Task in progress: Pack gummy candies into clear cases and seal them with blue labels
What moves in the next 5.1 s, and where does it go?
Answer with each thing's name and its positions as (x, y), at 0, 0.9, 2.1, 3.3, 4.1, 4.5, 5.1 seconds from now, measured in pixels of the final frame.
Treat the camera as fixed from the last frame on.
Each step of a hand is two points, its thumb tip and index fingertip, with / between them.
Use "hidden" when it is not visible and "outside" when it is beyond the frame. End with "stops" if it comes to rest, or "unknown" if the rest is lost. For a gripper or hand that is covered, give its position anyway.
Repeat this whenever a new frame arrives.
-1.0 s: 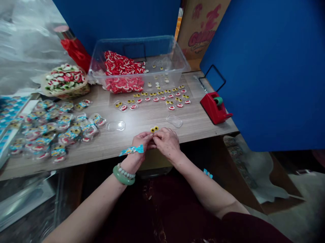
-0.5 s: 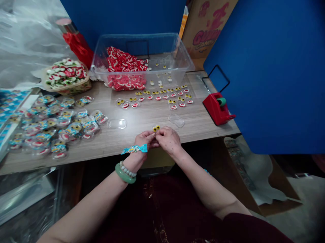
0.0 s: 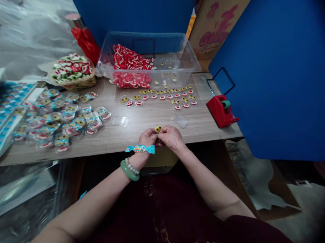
clear case with gummy eyes and mouth: (158, 131) (157, 131) (155, 137) (149, 137) (149, 129) (148, 124) (148, 123)
clear plastic lid: (179, 121) (177, 123) (172, 126) (172, 127) (163, 130) (161, 133) (153, 134)
blue bow-shaped label: (140, 148) (131, 144) (125, 148) (120, 150) (129, 144) (120, 150) (124, 158)
left hand: (161, 135)/(158, 133) (157, 130)/(154, 133) (157, 135)/(156, 137) (150, 136)/(148, 139) (151, 129)/(149, 130) (145, 128)/(144, 128) (156, 137)/(153, 137)
right hand: (160, 137)/(159, 138) (181, 124)/(180, 123) (160, 136)/(160, 135) (173, 134)/(173, 127) (166, 131)/(168, 129) (164, 131)/(166, 129) (152, 141)/(151, 133)

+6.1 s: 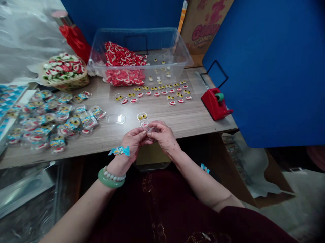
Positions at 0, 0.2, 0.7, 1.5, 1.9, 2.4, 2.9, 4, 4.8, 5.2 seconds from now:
clear case with gummy eyes and mouth: (143, 120) (143, 120) (143, 120) (143, 120) (143, 120) (143, 120) (140, 119) (142, 142) (134, 137) (131, 135)
clear plastic lid: (148, 129) (148, 129) (145, 127) (143, 126) (112, 99) (103, 92) stops
blue bow-shaped label: (119, 151) (120, 152) (123, 155) (124, 153) (97, 158) (109, 150) (115, 139) (111, 160) (126, 168) (115, 173)
left hand: (151, 132)/(149, 131) (151, 132)/(149, 130) (151, 134)/(140, 117) (144, 133)/(138, 120) (117, 138)/(115, 131) (132, 131)/(129, 126) (139, 125)/(141, 127) (142, 139)/(141, 142) (144, 155)/(143, 158) (124, 140)/(128, 140)
right hand: (147, 133)/(148, 128) (147, 133)/(147, 127) (144, 132)/(146, 126) (148, 135)/(149, 139) (113, 107)/(110, 108) (149, 119)/(145, 113) (138, 125)/(142, 120) (145, 141)/(147, 142) (133, 159)/(133, 166) (121, 169)/(129, 171)

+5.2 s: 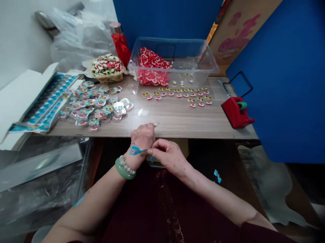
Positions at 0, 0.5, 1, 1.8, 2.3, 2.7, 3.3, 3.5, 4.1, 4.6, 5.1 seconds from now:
clear case with gummy eyes and mouth: (155, 126) (152, 121) (157, 137) (159, 138) (160, 138) (159, 140) (159, 137) (161, 139) (168, 139) (167, 138) (168, 136)
blue bow-shaped label: (143, 153) (145, 150) (159, 134) (159, 135) (158, 135) (157, 136) (158, 135) (160, 137) (166, 138) (167, 136) (167, 135)
left hand: (149, 129)/(150, 131) (146, 125)/(147, 128) (159, 136)/(157, 136) (162, 140)/(161, 140) (162, 138)/(161, 140) (161, 137)/(159, 141) (159, 135)/(158, 138) (163, 137)/(162, 140) (171, 138)/(169, 142) (168, 136)/(165, 134) (162, 131)/(160, 131)
right hand: (148, 151)/(153, 154) (150, 152)/(151, 152) (164, 137)/(164, 140) (161, 136)/(164, 138) (161, 136)/(165, 138) (160, 139)/(163, 142) (165, 136)/(165, 138) (165, 139)/(165, 141) (170, 141)/(169, 140) (170, 138)/(168, 139) (170, 135)/(170, 137)

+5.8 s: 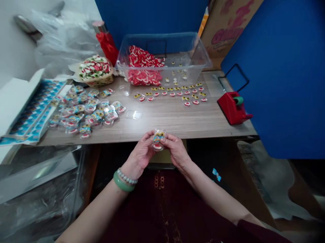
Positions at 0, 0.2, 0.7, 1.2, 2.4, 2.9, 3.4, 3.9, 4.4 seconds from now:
clear case with gummy eyes and mouth: (159, 140) (158, 138) (96, 111) hidden hidden hidden hidden hidden hidden
blue bow-shaped label: (159, 139) (158, 137) (96, 110) hidden hidden hidden hidden hidden hidden
clear plastic lid: (134, 115) (134, 115) (134, 115) (134, 115) (155, 122) (149, 142) (156, 153) (160, 156) (164, 156)
clear case with gummy eyes and mouth: (140, 98) (140, 98) (140, 98) (138, 94) (156, 121) (147, 142) (155, 154) (166, 159) (174, 160)
left hand: (159, 137)/(155, 134) (154, 132)/(156, 136) (106, 112)/(101, 110) (94, 104)/(96, 101) (148, 146)/(149, 147) (151, 145)/(152, 144) (156, 153)/(157, 156) (169, 161)/(165, 160) (176, 161)/(171, 159)
right hand: (161, 139)/(161, 140) (159, 137)/(160, 140) (137, 122)/(134, 115) (133, 98)/(134, 98) (159, 118)/(157, 119) (153, 142)/(153, 143) (156, 150)/(156, 145) (169, 157)/(171, 153) (222, 171)/(219, 167)

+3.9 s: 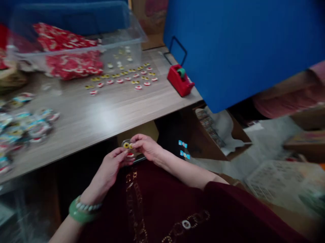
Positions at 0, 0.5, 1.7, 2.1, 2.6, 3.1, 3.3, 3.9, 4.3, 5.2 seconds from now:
clear plastic lid: (128, 150) (133, 148) (136, 146) (136, 145) (136, 144) (133, 144) (131, 144) (137, 144) stops
clear case with gummy eyes and mouth: (129, 151) (139, 148) (134, 147) (134, 146) (134, 144) (132, 144) (130, 144) (135, 144) stops
blue bow-shaped label: hidden (185, 144) (135, 144) (135, 144) (134, 144) (132, 145) (131, 144) (135, 143) stops
left hand: (132, 151)/(130, 152) (140, 148)/(137, 148) (137, 148)/(137, 149) (137, 147)/(136, 148) (136, 145)/(136, 146) (134, 142)/(132, 147) (130, 141)/(129, 146) (136, 141)/(136, 147) (138, 142)/(138, 147) (132, 139)/(132, 138)
right hand: (132, 147)/(134, 142) (186, 139)/(184, 137) (135, 144)/(139, 146) (135, 144)/(139, 144) (134, 144)/(138, 144) (134, 142)/(134, 145) (146, 136)/(146, 134) (139, 143)/(139, 142) (138, 145)/(141, 141) (136, 142)/(139, 144)

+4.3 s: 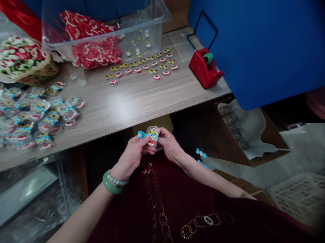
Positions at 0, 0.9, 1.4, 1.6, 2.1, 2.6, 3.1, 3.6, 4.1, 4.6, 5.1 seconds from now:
clear plastic lid: (78, 79) (78, 79) (78, 79) (78, 79) (78, 79) (76, 79) (94, 98) (112, 93) (117, 116) (113, 114) (118, 134)
clear plastic lid: (152, 137) (151, 135) (152, 135) (152, 136) (112, 123) (11, 91) hidden hidden hidden hidden hidden
clear case with gummy eyes and mouth: (152, 138) (151, 136) (152, 136) (152, 137) (112, 123) (11, 91) hidden hidden hidden hidden hidden
blue bow-shaped label: (151, 136) (150, 135) (152, 135) (153, 137) (118, 122) (6, 90) hidden hidden hidden hidden hidden
clear case with gummy eyes and mouth: (112, 80) (112, 80) (112, 80) (112, 80) (112, 80) (112, 80) (112, 80) (112, 86) (116, 108) (116, 113) (123, 132)
left hand: (153, 135)/(152, 141) (147, 132)/(146, 130) (152, 134)/(151, 136) (150, 133)/(149, 133) (107, 118)/(113, 123) (29, 94)/(36, 94) (88, 90)/(90, 96) (92, 101)/(90, 104) (109, 116)/(112, 121) (116, 131)/(119, 136) (114, 142)/(119, 140)
right hand: (152, 138)/(155, 134) (150, 136)/(154, 137) (150, 137)/(152, 137) (150, 137)/(152, 138) (115, 119)/(116, 124) (81, 86)/(82, 86) (95, 93)/(101, 97) (114, 95)/(111, 95) (115, 109)/(112, 107) (116, 112)/(116, 112) (117, 138)/(118, 133)

